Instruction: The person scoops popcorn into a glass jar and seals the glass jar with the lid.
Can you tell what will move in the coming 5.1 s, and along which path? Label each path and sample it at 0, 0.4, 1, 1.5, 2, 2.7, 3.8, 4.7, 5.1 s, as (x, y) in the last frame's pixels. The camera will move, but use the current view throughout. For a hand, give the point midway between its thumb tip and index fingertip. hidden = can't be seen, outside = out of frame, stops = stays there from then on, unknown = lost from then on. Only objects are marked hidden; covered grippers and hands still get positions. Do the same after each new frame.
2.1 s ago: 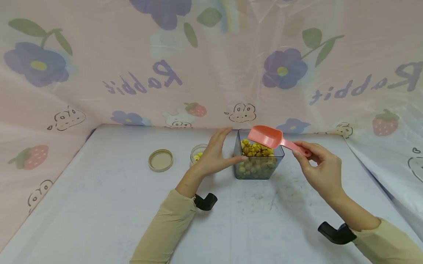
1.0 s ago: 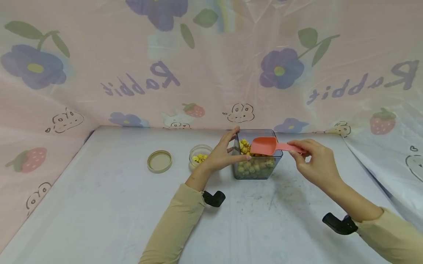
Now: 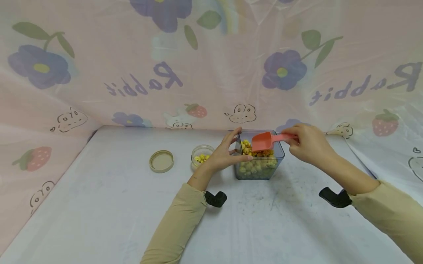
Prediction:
pink plastic scoop: (269, 140) (265, 141) (261, 147) (264, 146) (267, 144) (269, 142) (269, 142) (255, 145) (248, 146)
right hand: (289, 138) (281, 136) (276, 144) (281, 142) (283, 144) (287, 143) (287, 143) (277, 147) (269, 152)

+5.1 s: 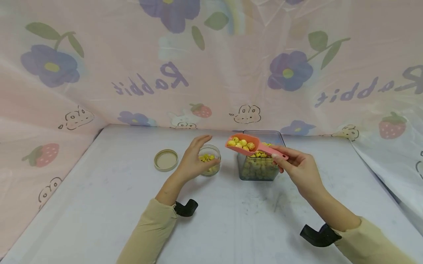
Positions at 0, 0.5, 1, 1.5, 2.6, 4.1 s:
pink plastic scoop: (252, 147) (243, 152) (236, 158) (234, 160) (231, 158) (234, 162)
left hand: (217, 149) (210, 153) (206, 156) (205, 156) unknown
right hand: (274, 152) (263, 160) (253, 166) (251, 168) (247, 164) (251, 173)

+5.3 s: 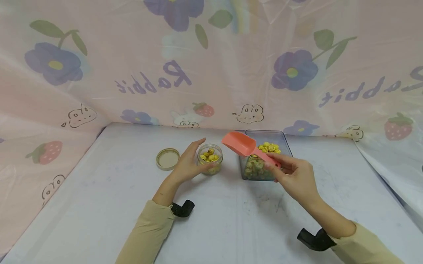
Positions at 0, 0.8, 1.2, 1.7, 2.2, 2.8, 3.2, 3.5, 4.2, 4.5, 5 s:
pink plastic scoop: (248, 148) (276, 143) (283, 144) (286, 146) (285, 149) (284, 149) (284, 148) (283, 148) (279, 148) (274, 150) (271, 152)
left hand: (212, 152) (230, 144) (238, 143) (248, 142) (257, 141) stops
right hand: (269, 162) (295, 156) (304, 157) (307, 158) (308, 157) (308, 154) (307, 149) (303, 144) (295, 144) (290, 145) (287, 148)

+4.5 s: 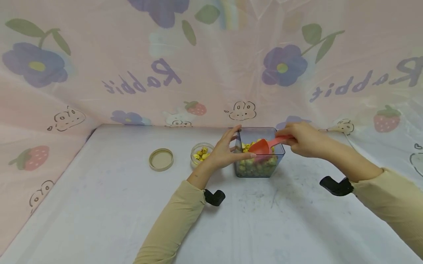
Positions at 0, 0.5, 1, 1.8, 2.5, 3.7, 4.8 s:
pink plastic scoop: (267, 147) (264, 149) (259, 147) (265, 144) (265, 139) (271, 137) (253, 143)
left hand: (250, 139) (250, 140) (250, 139) (250, 139) (250, 139) (245, 141) (214, 148)
right hand: (282, 142) (279, 145) (274, 144) (283, 141) (286, 141) (292, 140) (276, 150)

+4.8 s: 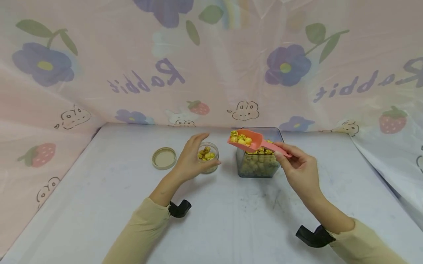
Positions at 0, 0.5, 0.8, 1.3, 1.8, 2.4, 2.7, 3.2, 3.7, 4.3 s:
pink plastic scoop: (255, 143) (246, 145) (241, 149) (235, 156) (232, 158) (230, 157) (228, 156) (227, 154) (229, 155) (231, 159)
left hand: (216, 148) (208, 152) stops
right hand: (278, 150) (267, 155) (262, 159) (252, 165) (249, 167) (247, 164) (244, 160) (243, 157) (245, 160) (247, 169)

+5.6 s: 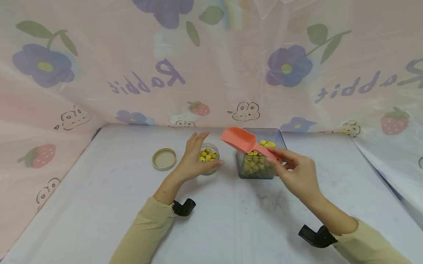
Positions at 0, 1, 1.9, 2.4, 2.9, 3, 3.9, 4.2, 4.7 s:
pink plastic scoop: (248, 143) (276, 143) (282, 146) (281, 146) (280, 145) (280, 145) (272, 142) (271, 143) (267, 139)
left hand: (217, 147) (241, 141) (255, 140) stops
right hand: (271, 156) (300, 155) (304, 151) (301, 148) (301, 146) (301, 148) (288, 139) (285, 137) (275, 130)

